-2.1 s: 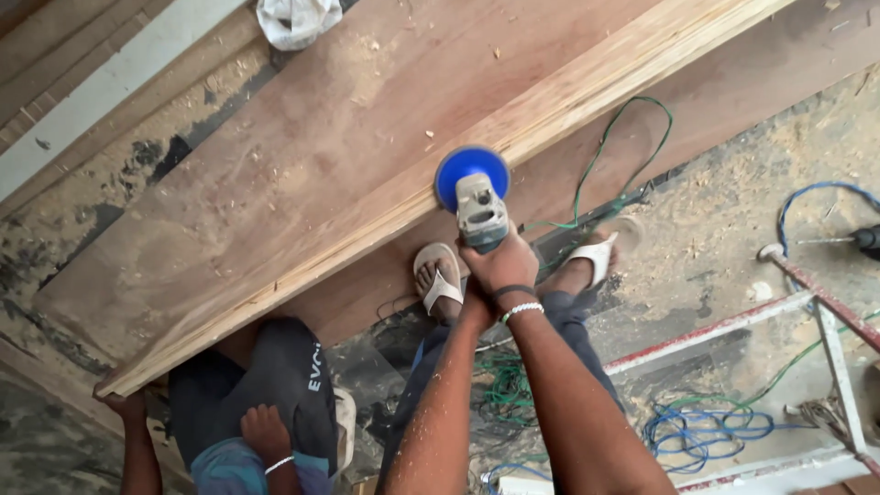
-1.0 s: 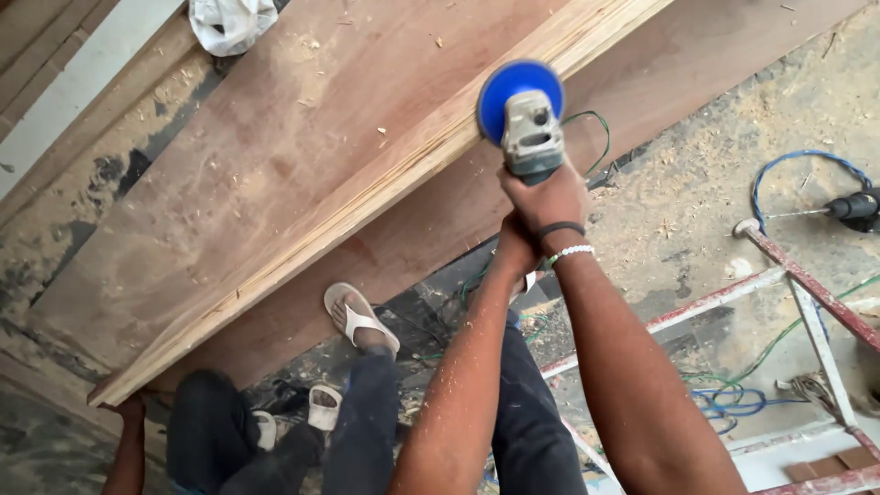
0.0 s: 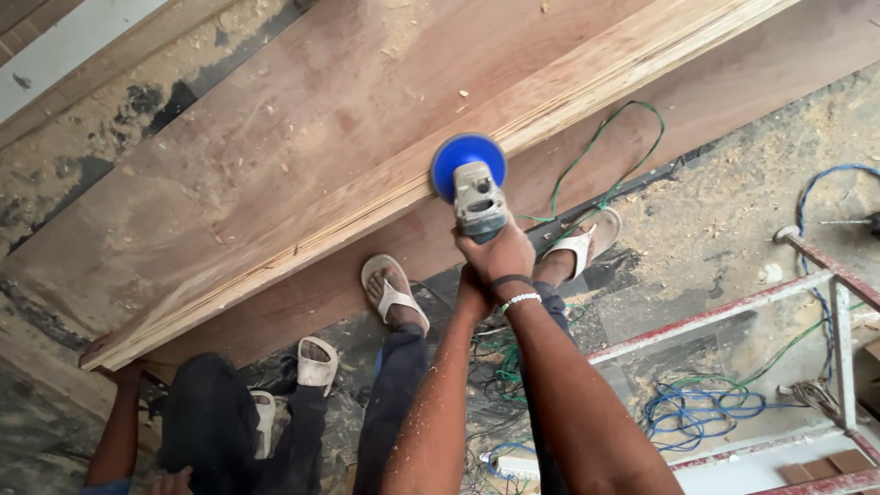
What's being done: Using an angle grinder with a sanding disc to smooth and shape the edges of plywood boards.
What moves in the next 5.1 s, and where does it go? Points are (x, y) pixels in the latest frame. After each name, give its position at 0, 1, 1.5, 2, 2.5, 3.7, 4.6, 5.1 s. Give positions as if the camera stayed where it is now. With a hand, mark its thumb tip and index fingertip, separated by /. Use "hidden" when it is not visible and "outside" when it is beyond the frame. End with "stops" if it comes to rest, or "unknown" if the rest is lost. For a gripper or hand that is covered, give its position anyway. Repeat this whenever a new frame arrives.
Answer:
angle grinder with blue sanding disc: (477, 201) (522, 169) (426, 224) (398, 250) (368, 266) (388, 248) (398, 234) (307, 291)
left hand: (507, 271)/(501, 258) (546, 251)/(538, 240) (475, 279)/(463, 257) (452, 306)/(448, 286) (420, 317)/(414, 295) (445, 291)/(438, 269) (439, 297)/(434, 284) (366, 325)/(357, 301)
right hand: (456, 232)/(492, 216) (505, 201)/(539, 191) (411, 262)/(445, 239) (363, 289)/(405, 266) (340, 303)/(378, 282) (373, 287)/(405, 262) (361, 272)/(391, 259) (297, 325)/(329, 298)

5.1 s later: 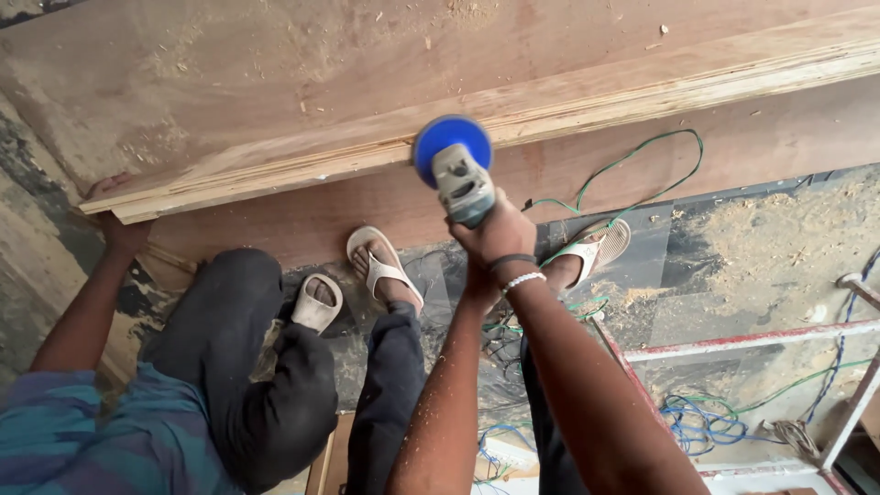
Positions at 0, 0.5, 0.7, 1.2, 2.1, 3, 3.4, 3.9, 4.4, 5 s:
angle grinder with blue sanding disc: (462, 184) (570, 173) (530, 169) (394, 191) (367, 207) (515, 205) (474, 262) (362, 247) (304, 202) (362, 202)
left hand: (522, 242)/(506, 215) (574, 258)/(565, 246) (553, 252)/(545, 239) (456, 253)/(450, 234) (430, 272)/(428, 255) (504, 285)/(490, 264) (438, 323)/(413, 298) (370, 329)/(345, 310) (342, 278)/(340, 258) (386, 285)/(382, 270)
right hand: (448, 218)/(489, 200) (533, 198)/(560, 196) (500, 200)/(532, 195) (374, 232)/(412, 203) (344, 248)/(382, 223) (469, 239)/(485, 232) (455, 277)/(471, 263) (335, 271)/(349, 255) (277, 236)/(321, 237) (322, 230)/(358, 236)

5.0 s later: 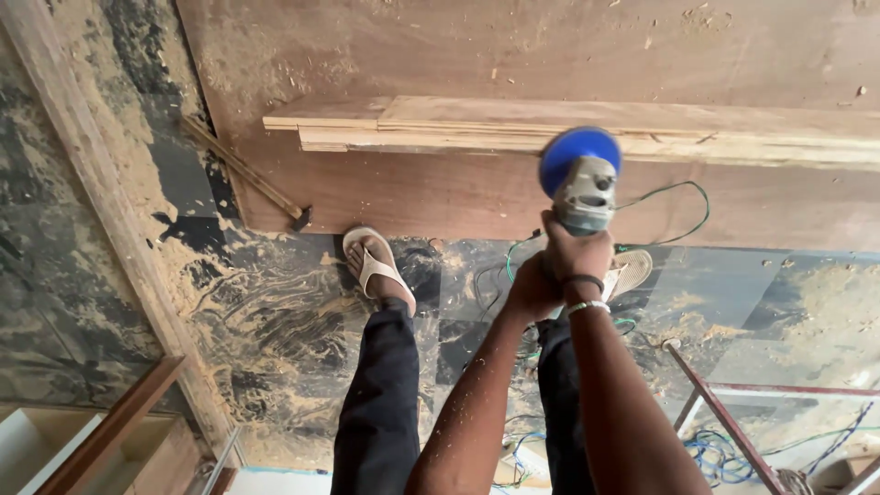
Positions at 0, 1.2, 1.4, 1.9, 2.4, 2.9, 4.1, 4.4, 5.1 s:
angle grinder with blue sanding disc: (584, 194) (411, 171) (385, 173) (416, 180) (373, 171) (344, 174) (418, 256) (390, 200) (339, 181)
left hand: (580, 283)/(565, 265) (464, 246)/(463, 236) (444, 251)/(443, 240) (433, 268)/(427, 253) (395, 260)/(390, 245) (375, 259)/(374, 241) (406, 345)/(383, 299) (422, 305)/(418, 279) (392, 258)/(396, 248)
right hand: (549, 214)/(570, 227) (383, 209)/(423, 199) (354, 215)/(394, 207) (375, 201)/(407, 220) (318, 195)/(352, 207) (300, 207)/(339, 212) (411, 271)/(416, 251) (371, 231)/(406, 236) (299, 216)/(344, 218)

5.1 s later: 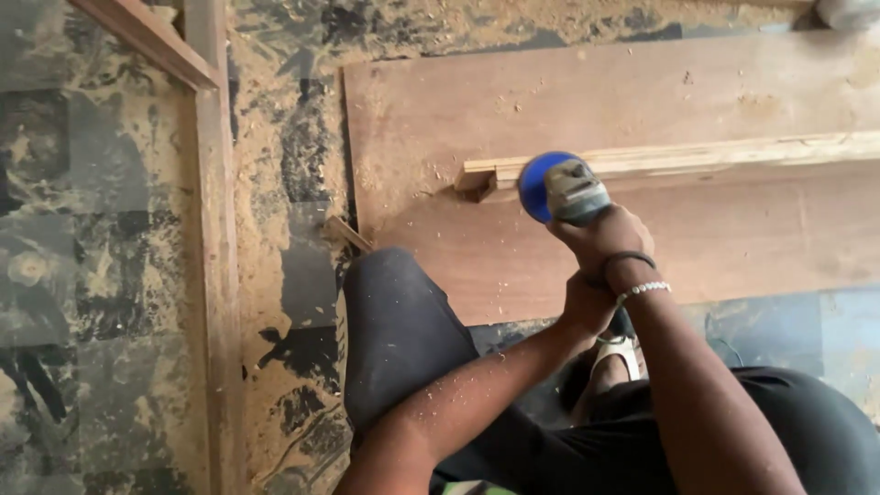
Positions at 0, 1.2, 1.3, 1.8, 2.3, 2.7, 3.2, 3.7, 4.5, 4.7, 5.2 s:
angle grinder with blue sanding disc: (573, 195) (558, 192) (574, 194) (566, 193) (562, 196) (548, 197) (580, 200) (541, 203) (527, 186) (532, 187) (603, 198)
left hand: (632, 281)/(624, 276) (618, 280)/(610, 270) (628, 285)/(621, 276) (626, 279)/(618, 269) (627, 280)/(616, 268) (618, 279)/(608, 267) (635, 292)/(625, 281) (612, 280)/(599, 267) (588, 271)/(579, 260) (591, 269)/(583, 258) (641, 290)/(635, 283)
right hand: (550, 225)/(586, 230) (536, 225)/(573, 230) (547, 224)/(585, 233) (544, 223)/(577, 231) (541, 230)/(576, 237) (530, 229)/(564, 231) (556, 228)/(591, 239) (525, 236)/(558, 235) (506, 221)/(543, 226) (511, 222)/(548, 225) (579, 224)/(610, 238)

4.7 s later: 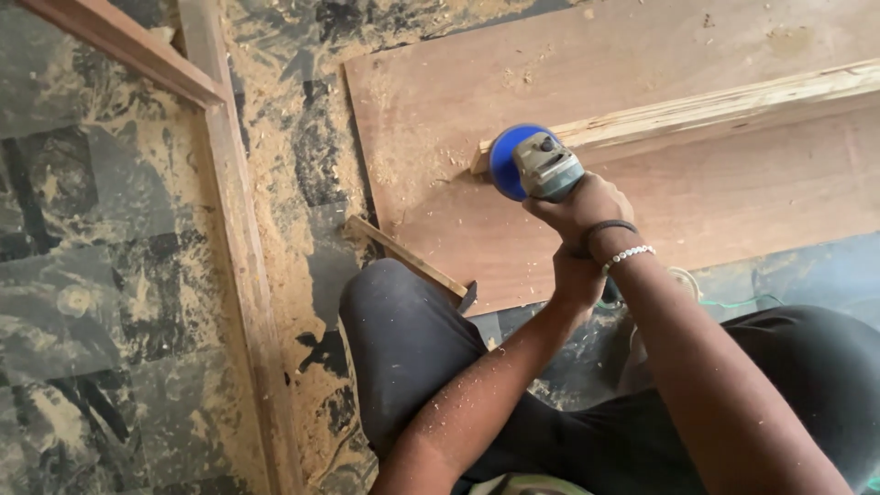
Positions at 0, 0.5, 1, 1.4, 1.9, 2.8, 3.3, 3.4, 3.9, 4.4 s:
angle grinder with blue sanding disc: (545, 168) (622, 171) (568, 174) (574, 168) (594, 163) (639, 159) (589, 173) (603, 175) (591, 182) (579, 182)
left hand: (615, 246)/(605, 236) (672, 264)/(664, 257) (629, 251)/(622, 244) (627, 255)/(622, 250) (620, 256)/(615, 250) (648, 262)/(642, 260) (640, 262)/(634, 248) (647, 261)/(640, 250) (651, 270)/(645, 258) (641, 266)/(632, 252)
right hand: (526, 207)/(566, 206) (598, 201)/(633, 212) (556, 205)/(587, 205) (558, 196)/(592, 202) (568, 190)/(598, 203) (612, 182)/(643, 205) (571, 209)/(604, 209) (583, 206)/(617, 209) (576, 215)/(612, 219) (564, 216)/(599, 218)

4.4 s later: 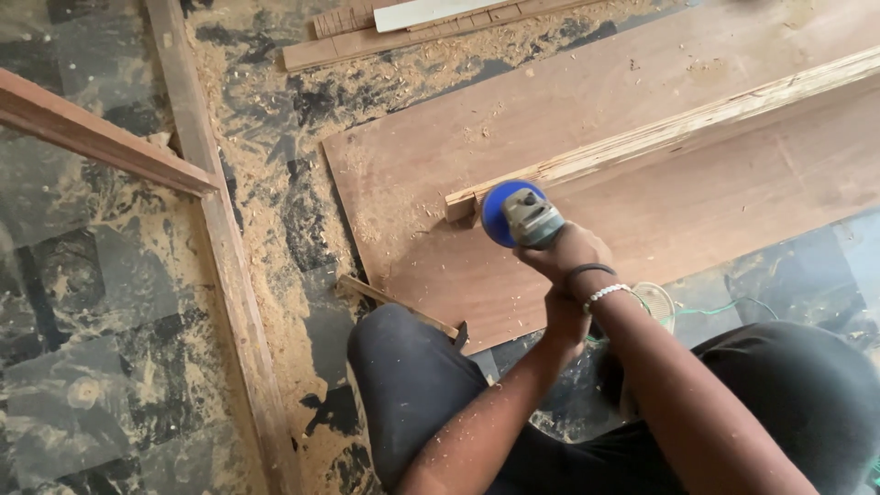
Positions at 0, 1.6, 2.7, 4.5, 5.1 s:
angle grinder with blue sanding disc: (529, 220) hidden outside hidden hidden
long layered plywood board: (671, 131) (739, 107) (779, 127) (687, 112) (687, 97)
left hand: (599, 287)/(591, 275) (486, 204)/(462, 178) (486, 238)/(474, 209) (448, 215)/(429, 199) (434, 186)/(414, 199)

